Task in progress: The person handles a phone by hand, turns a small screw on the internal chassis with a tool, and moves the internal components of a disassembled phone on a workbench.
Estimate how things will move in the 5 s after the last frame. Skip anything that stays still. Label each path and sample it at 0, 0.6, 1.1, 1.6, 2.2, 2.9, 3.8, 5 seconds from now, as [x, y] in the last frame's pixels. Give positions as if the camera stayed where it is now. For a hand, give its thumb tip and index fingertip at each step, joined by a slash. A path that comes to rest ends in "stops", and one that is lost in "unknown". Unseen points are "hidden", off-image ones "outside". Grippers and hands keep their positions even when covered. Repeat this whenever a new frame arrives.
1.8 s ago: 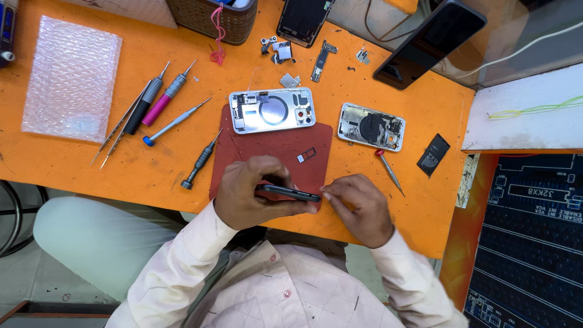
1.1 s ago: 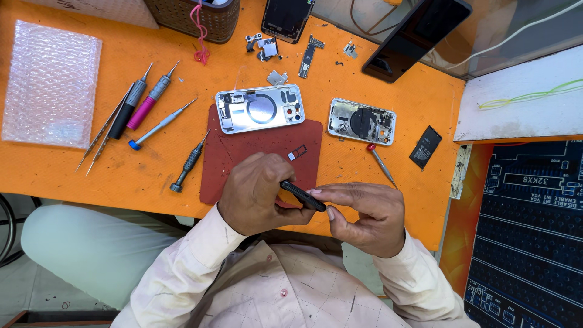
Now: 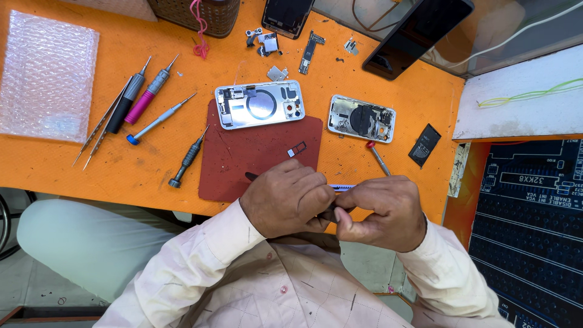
black smartphone: [296, 199] [275, 185] [267, 187] [261, 184] [266, 191] [264, 194] [268, 209] [275, 207]
left hand: [333, 216]/[326, 195] [271, 189]/[292, 176] [266, 189]/[281, 183] [267, 188]/[271, 181] [281, 200]/[249, 182] [281, 203]/[251, 188] [247, 214]/[240, 214] [259, 207]/[242, 196]
right hand: [341, 213]/[344, 206] [325, 199]/[318, 188] [319, 203]/[315, 194] [285, 198]/[293, 188] [323, 207]/[304, 192] [320, 213]/[302, 196] [313, 212]/[297, 201] [312, 216]/[318, 212]

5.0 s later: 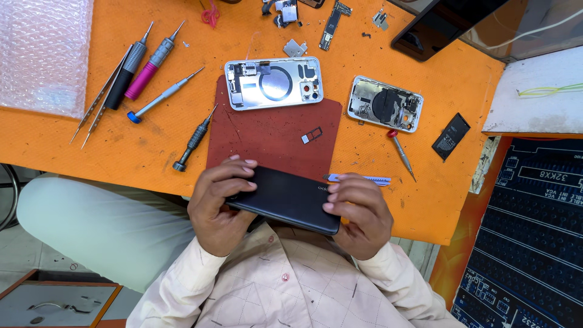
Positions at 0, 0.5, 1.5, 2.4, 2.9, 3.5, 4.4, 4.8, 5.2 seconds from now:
black smartphone: [284, 198] [291, 200] [288, 194] [284, 194] [261, 175] [266, 175] [267, 177] [262, 178] [268, 186]
left hand: [267, 196]/[249, 185] [270, 203]/[262, 189] [275, 205]/[221, 169] [275, 213]/[223, 166] [269, 179]/[217, 140] [279, 179]/[227, 148] [283, 192]/[233, 158] [282, 184]/[236, 163] [295, 187]/[254, 166]
right hand: [324, 209]/[332, 206] [334, 227]/[324, 206] [331, 188]/[340, 140] [344, 196]/[316, 177] [321, 189]/[302, 179] [324, 195]/[318, 182] [308, 185]/[304, 176] [276, 183]/[270, 168] [288, 189]/[272, 174]

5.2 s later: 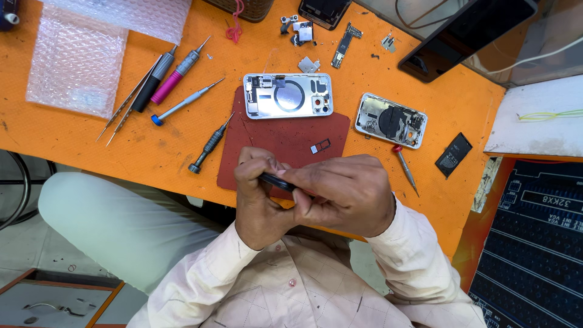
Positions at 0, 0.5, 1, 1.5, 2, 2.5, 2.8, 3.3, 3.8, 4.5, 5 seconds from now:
black smartphone: [282, 185] [310, 191] [327, 190] [325, 181] [251, 173] [285, 180] [311, 183] [304, 185] [317, 201] [307, 201] [235, 185]
left hand: [306, 190]/[271, 166] [321, 211]/[318, 182] [324, 206]/[340, 186] [328, 201]/[350, 178] [263, 178]/[209, 130] [277, 174]/[247, 128] [326, 219]/[317, 172] [320, 204]/[281, 147] [338, 223]/[311, 177] [313, 220]/[301, 170] [231, 193]/[216, 159]
right hand: [301, 188]/[288, 172] [343, 209]/[339, 192] [359, 207]/[356, 193] [355, 197]/[361, 196] [326, 229]/[332, 176] [321, 215]/[325, 197] [328, 206]/[337, 188] [330, 208]/[325, 185] [343, 223]/[337, 199] [351, 232]/[337, 201] [297, 206]/[304, 179]

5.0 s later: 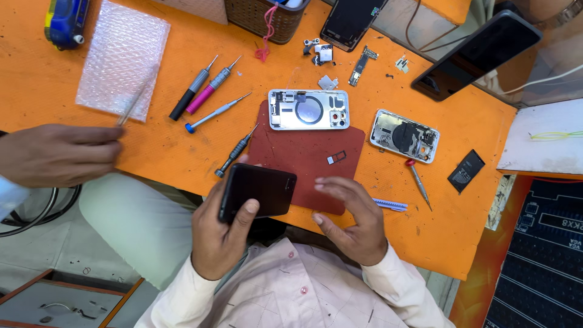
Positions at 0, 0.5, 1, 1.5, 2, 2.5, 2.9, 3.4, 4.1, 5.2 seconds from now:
black smartphone: [259, 191] [309, 223] [287, 203] [297, 196] [299, 196] [309, 195] [314, 195] [317, 189] [297, 181] [241, 164]
left hand: [255, 198]/[242, 166] [316, 247]/[304, 203] [272, 214]/[279, 190] [287, 206]/[286, 190] [288, 208]/[287, 198] [288, 209]/[287, 199] [283, 211]/[289, 188] [305, 203]/[306, 178] [285, 188]/[295, 175] [243, 188]/[222, 165]
right hand: [315, 214]/[322, 188] [336, 214]/[314, 218] [302, 216]/[296, 184] [308, 210]/[310, 190] [310, 213]/[309, 196] [333, 214]/[326, 199] [342, 216]/[336, 198] [335, 208]/[341, 186] [304, 227]/[316, 201] [356, 203]/[346, 188]

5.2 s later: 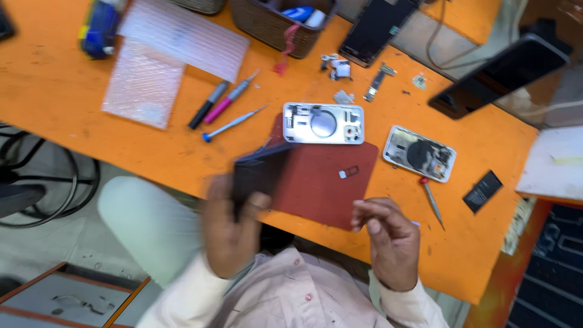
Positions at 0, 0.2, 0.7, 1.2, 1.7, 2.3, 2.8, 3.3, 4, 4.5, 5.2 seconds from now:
black smartphone: [258, 178] [145, 106] [172, 80] [178, 94] stops
white phone chassis with black coil: [419, 154] [419, 154] [438, 150] [433, 142] [369, 174] [316, 184] [317, 186] [316, 188] [329, 191] [327, 197] [324, 195]
left hand: [258, 200]/[239, 176] [141, 136]/[139, 115] [179, 108]/[174, 84] [207, 126]/[196, 104] [231, 155]/[226, 133] [265, 186]/[264, 159] [285, 200]/[288, 157] [286, 204]/[291, 162] [298, 196]/[305, 165] [299, 198]/[305, 169] [273, 185]/[262, 163]
right hand: [369, 222]/[360, 206] [387, 199]/[391, 184] [424, 182]/[446, 132] [424, 168]/[448, 115] [369, 203]/[392, 149] [346, 204]/[369, 167] [423, 180]/[428, 176] [403, 184]/[409, 180] [412, 190]/[415, 182] [366, 229]/[373, 204] [345, 215]/[364, 199]

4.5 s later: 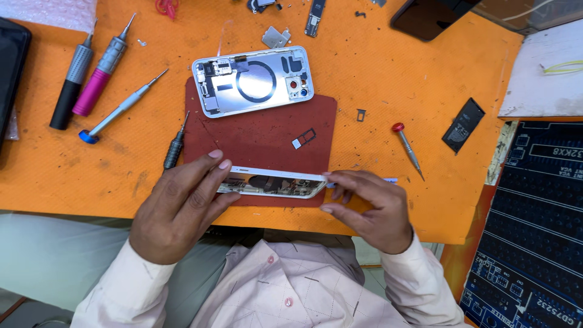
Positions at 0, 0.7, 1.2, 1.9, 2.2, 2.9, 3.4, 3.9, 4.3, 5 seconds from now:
white phone chassis with black coil: [271, 182] [267, 178] [269, 174] [268, 174] [266, 174] [263, 174] [264, 173] [262, 173] [266, 174] [278, 177]
dark grey precision screwdriver: [173, 152] [173, 152] [157, 173] [249, 202] [290, 190] [302, 181] hidden hidden hidden hidden
left hand: [234, 194]/[225, 162] [193, 188]/[158, 170] [149, 201]/[138, 196] [260, 205]/[242, 195] [289, 202]/[272, 196] [293, 195]/[282, 190] [294, 195]/[302, 175] [304, 206]/[317, 169] [303, 197]/[310, 166] [302, 208]/[317, 177]
right hand: [326, 207]/[329, 177] [299, 195]/[313, 179] [302, 191]/[315, 173] [303, 193]/[315, 172] [304, 193]/[313, 172] [303, 192]/[311, 172] [303, 191]/[312, 172] [305, 192]/[314, 174] [302, 191]/[313, 171] [286, 178]/[302, 139]

